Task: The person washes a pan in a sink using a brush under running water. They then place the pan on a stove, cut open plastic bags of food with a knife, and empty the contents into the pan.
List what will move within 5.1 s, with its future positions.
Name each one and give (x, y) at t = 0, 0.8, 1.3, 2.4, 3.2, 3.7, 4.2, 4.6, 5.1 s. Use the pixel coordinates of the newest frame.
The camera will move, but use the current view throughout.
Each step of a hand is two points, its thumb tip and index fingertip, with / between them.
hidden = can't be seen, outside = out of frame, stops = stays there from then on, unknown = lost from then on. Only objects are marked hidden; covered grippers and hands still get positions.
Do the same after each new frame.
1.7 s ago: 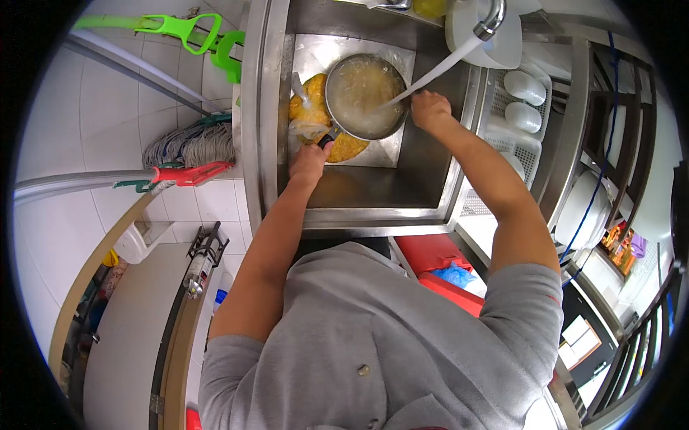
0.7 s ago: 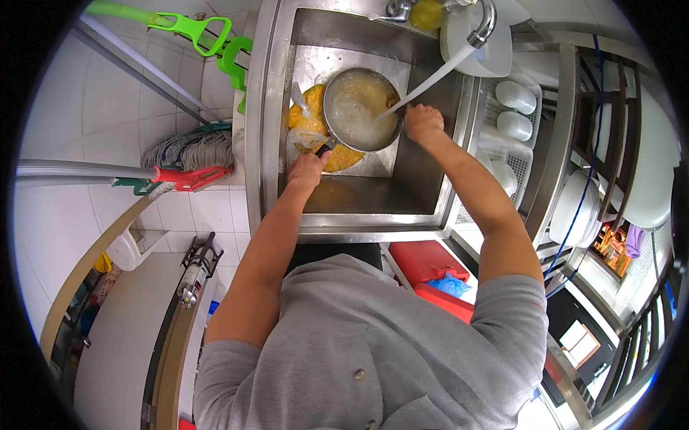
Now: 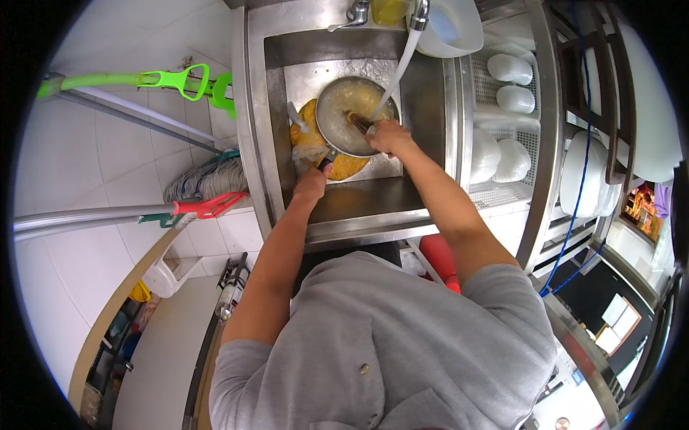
metal frying pan with black handle: (356, 117) (358, 117) (376, 113) (371, 116) (365, 117) (363, 120) (364, 118) (363, 119) (374, 119)
bamboo pot brush: (362, 124) (364, 138) (400, 139) (378, 147) (343, 119) (380, 146) (364, 115) (352, 124) (389, 151)
left hand: (332, 164)/(317, 178) (331, 168)/(315, 179) (365, 153)/(364, 167) (350, 169)/(335, 186) (346, 171)/(335, 190) (345, 172)/(332, 192) (344, 170)/(330, 190) (342, 170)/(329, 190) (348, 171)/(330, 173)
right hand: (368, 139)/(378, 131) (372, 150)/(383, 151) (406, 153)/(412, 146) (385, 155)/(389, 146) (344, 125)/(347, 127) (383, 152)/(385, 146) (359, 134)/(366, 125) (356, 140)/(362, 128) (399, 164)/(401, 155)

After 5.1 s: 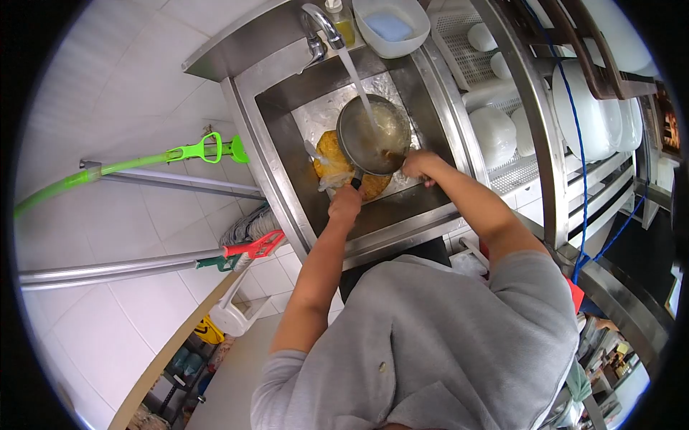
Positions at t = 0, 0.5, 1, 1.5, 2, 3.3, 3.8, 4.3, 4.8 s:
metal frying pan with black handle: (374, 134) (368, 134) (366, 139) (366, 139) hidden (368, 128) (340, 127) (347, 142) (352, 139)
bamboo pot brush: (396, 159) (398, 156) (371, 168) (371, 161) (388, 152) (405, 137) (361, 186) (385, 139) (401, 176)
right hand: (407, 168)/(410, 159) (410, 164)/(409, 152) (386, 175)/(389, 166) (386, 177)/(389, 171) (393, 171)/(400, 169) (404, 155)/(407, 134) (384, 205)/(383, 177) (403, 158)/(397, 132) (421, 195)/(414, 172)

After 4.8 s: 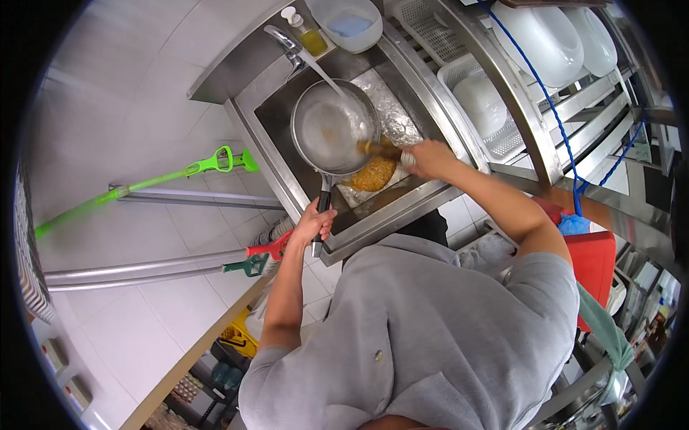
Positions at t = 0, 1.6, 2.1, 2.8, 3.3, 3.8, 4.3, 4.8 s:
metal frying pan with black handle: (335, 127) (346, 141) (314, 151) (271, 169) (258, 171) (256, 190) (258, 186) (251, 181)
bamboo pot brush: (388, 152) (479, 292) hidden hidden hidden hidden hidden hidden
plastic bag of yellow food: (371, 173) (371, 173) (371, 173) (371, 173) (371, 173) (369, 160) (369, 161) (369, 149)
left hand: (337, 214)/(329, 210) (326, 187)/(336, 207) unknown
right hand: (409, 166)/(400, 146) (526, 403)/(612, 402) unknown

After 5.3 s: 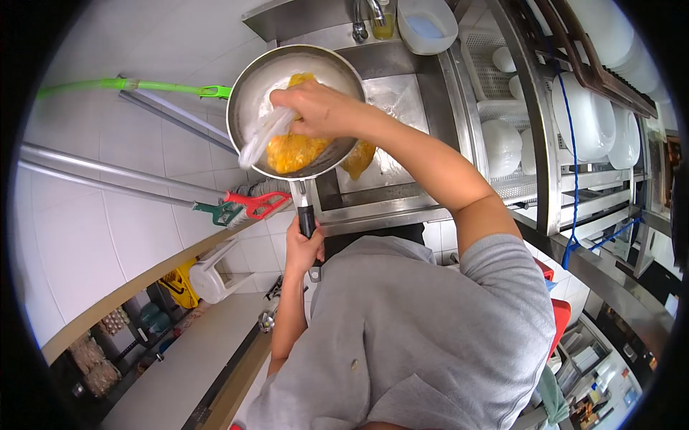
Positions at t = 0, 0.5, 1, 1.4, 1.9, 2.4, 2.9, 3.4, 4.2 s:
metal frying pan with black handle: (295, 112) (274, 183) (273, 168) (288, 144) (306, 192) (305, 320) (281, 386) (297, 424) outside
plastic bag of yellow food: (295, 138) (287, 161) (287, 161) (287, 161) (287, 161) (287, 161) (287, 161) (287, 161) hidden
plastic bag of yellow food: (360, 158) (350, 137) (358, 138) (382, 170) (241, 328) (257, 398) (252, 417) outside outside
left hand: (321, 226)/(316, 225) (314, 270)/(308, 268) (295, 269)/(289, 266) (265, 250)/(260, 244) (238, 253)/(236, 244) (227, 284)/(238, 276) (242, 343)/(245, 344) (289, 404)/(292, 404) outside
right hand: (290, 125)/(283, 106) (348, 131)/(353, 122) (355, 142)/(360, 133) (399, 151)/(406, 145) (284, 248)/(304, 227) (262, 351)/(274, 354) (265, 393)/(272, 396) (295, 428)/(297, 429) outside

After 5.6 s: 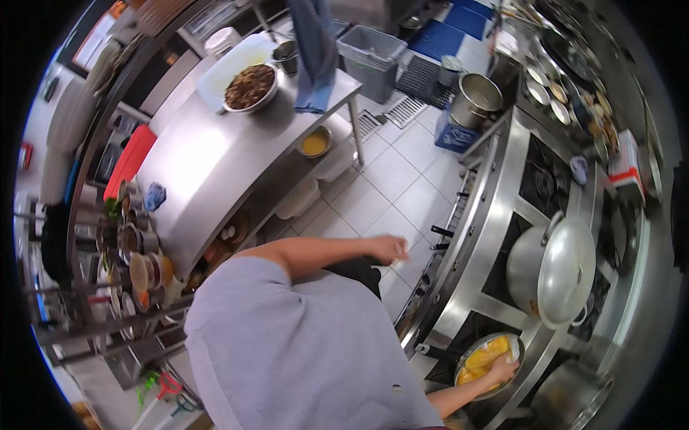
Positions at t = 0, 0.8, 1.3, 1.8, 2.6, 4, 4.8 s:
blue towel: (313, 54) (313, 54) (293, 7) (292, 21) outside outside hidden
long knife with orange handle: hidden hidden outside outside outside (392, 127) (411, 395)
left hand: (407, 261)/(397, 257) (298, 85)/(296, 76) (344, 11)/(331, 9) (316, 4)/(301, 11) outside (430, 151)/(423, 164) (479, 384)/(485, 380)
right hand: (508, 353)/(515, 359) (306, 16)/outside (343, 12)/(339, 5) outside outside (389, 115)/(378, 113) (384, 372)/(378, 370)

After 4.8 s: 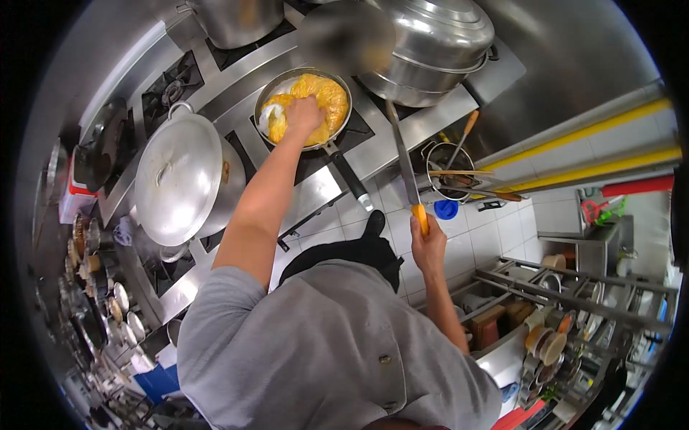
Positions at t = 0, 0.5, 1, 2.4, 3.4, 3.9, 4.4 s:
plastic bag of yellow food: (326, 100) (326, 100) (327, 98) (321, 92) (314, 99) (312, 99) (303, 100)
plastic bag of yellow food: (284, 118) (286, 121) (294, 131) stops
long knife with orange handle: (407, 172) (418, 122) (403, 122) (338, 96) (391, 122) (379, 118) hidden
left hand: (324, 106)/(315, 102) (315, 106)/(304, 104) (315, 80)/(306, 83) (304, 70)/(297, 72) (270, 80)/(263, 83) (318, 102)/(309, 98) (321, 121)/(314, 111)
right hand: (417, 217)/(421, 217) (442, 162)/(444, 164) (423, 160)/(426, 161) (337, 108)/(333, 121) (392, 148)/(399, 144) (389, 154)/(398, 148) (325, 100)/(328, 96)

